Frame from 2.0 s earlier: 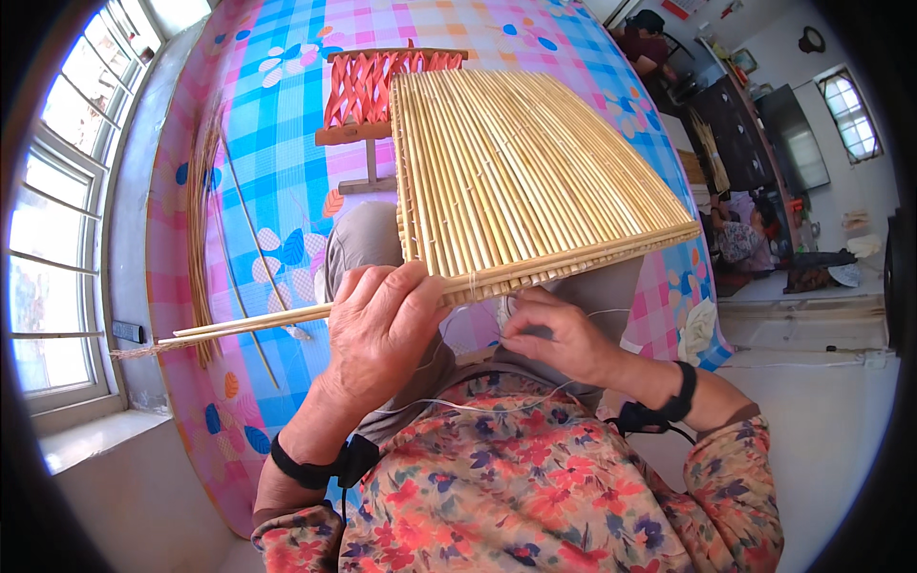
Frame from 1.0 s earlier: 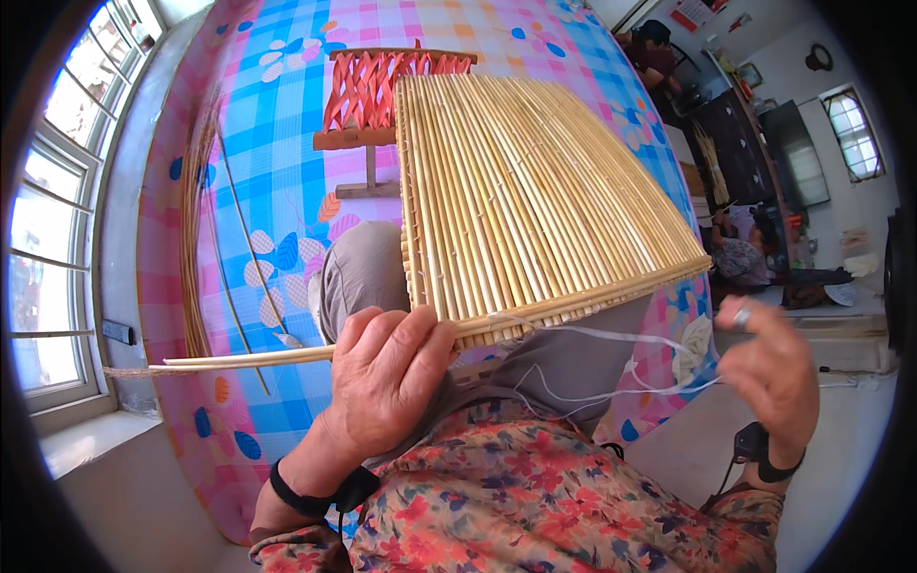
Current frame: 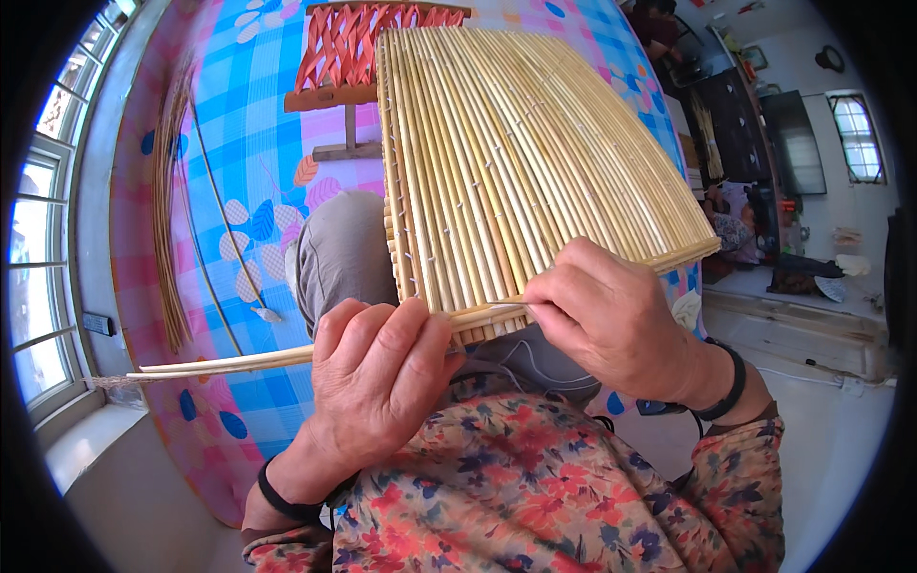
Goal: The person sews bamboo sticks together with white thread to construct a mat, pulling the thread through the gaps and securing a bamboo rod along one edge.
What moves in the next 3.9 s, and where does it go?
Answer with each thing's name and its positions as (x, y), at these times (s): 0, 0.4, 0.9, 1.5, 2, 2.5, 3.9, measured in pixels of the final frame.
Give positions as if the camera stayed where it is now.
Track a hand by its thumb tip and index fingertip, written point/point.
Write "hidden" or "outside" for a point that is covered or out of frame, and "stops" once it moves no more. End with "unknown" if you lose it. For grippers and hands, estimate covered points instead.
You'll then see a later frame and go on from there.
bamboo stick mat with long edge rods: (516, 169) (515, 159) (516, 147) (517, 145) (496, 161) (492, 185) (496, 180)
white thread with needle: (516, 308) (515, 279) (505, 266) (509, 289) (493, 234) (496, 250) (495, 251)
left hand: (446, 355)/(442, 318) (452, 348)/(458, 304) (452, 352)/(463, 312) (448, 368)/(465, 324) (433, 380)/(446, 344) (434, 384)/(447, 358) (436, 393)/(455, 355)
right hand: (542, 306)/(542, 294) (521, 260)/(519, 253) (489, 195)/(469, 206) (419, 214)/(412, 221) (562, 280)/(548, 260) (556, 337)/(527, 316) (570, 341)/(547, 320)

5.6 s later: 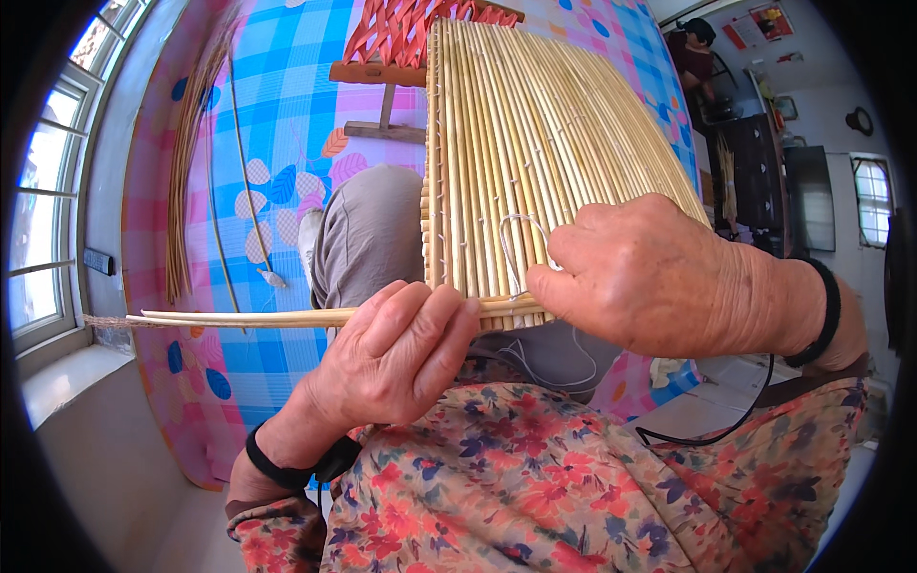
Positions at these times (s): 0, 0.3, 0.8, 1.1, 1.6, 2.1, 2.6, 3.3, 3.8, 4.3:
bamboo stick mat with long edge rods: (542, 160) (541, 162) (541, 165) (540, 165) (536, 163) (555, 151) (667, 196) (788, 117) (770, 93) (759, 80)
white thread with needle: (519, 238) (518, 237) (518, 235) (514, 225) (520, 226) (525, 208) (638, 229) (745, 188) (743, 162) (699, 168)
left hand: (447, 339)/(464, 302) (447, 343)/(467, 306) (447, 345)/(466, 307) (445, 343)/(465, 308) (451, 342)/(469, 307) (451, 316)/(470, 282) (526, 248)/(587, 218) outside outside outside
right hand: (583, 291)/(582, 279) (574, 300)/(578, 289) (562, 312)/(573, 299) (552, 319)/(561, 306) (536, 321)/(523, 296) (519, 289)/(489, 245) (538, 276)/(524, 277) (718, 57)/(674, 72) (696, 2)/(652, 27) (628, 325)/(589, 335)

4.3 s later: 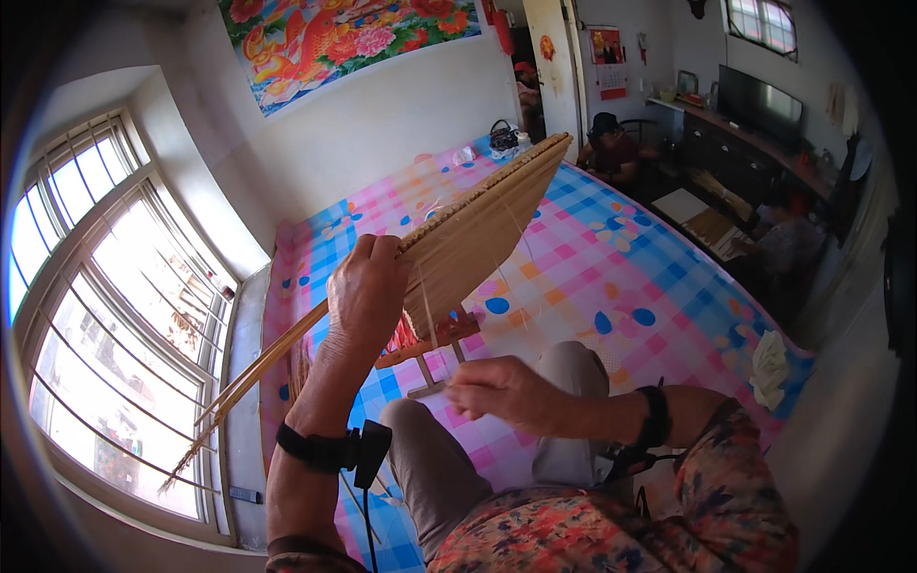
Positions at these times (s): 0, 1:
white thread with needle: (433, 327) (507, 285)
left hand: (401, 265)/(395, 249) (424, 283)/(417, 267)
right hand: (449, 393)/(460, 409) (449, 317)/(451, 319)

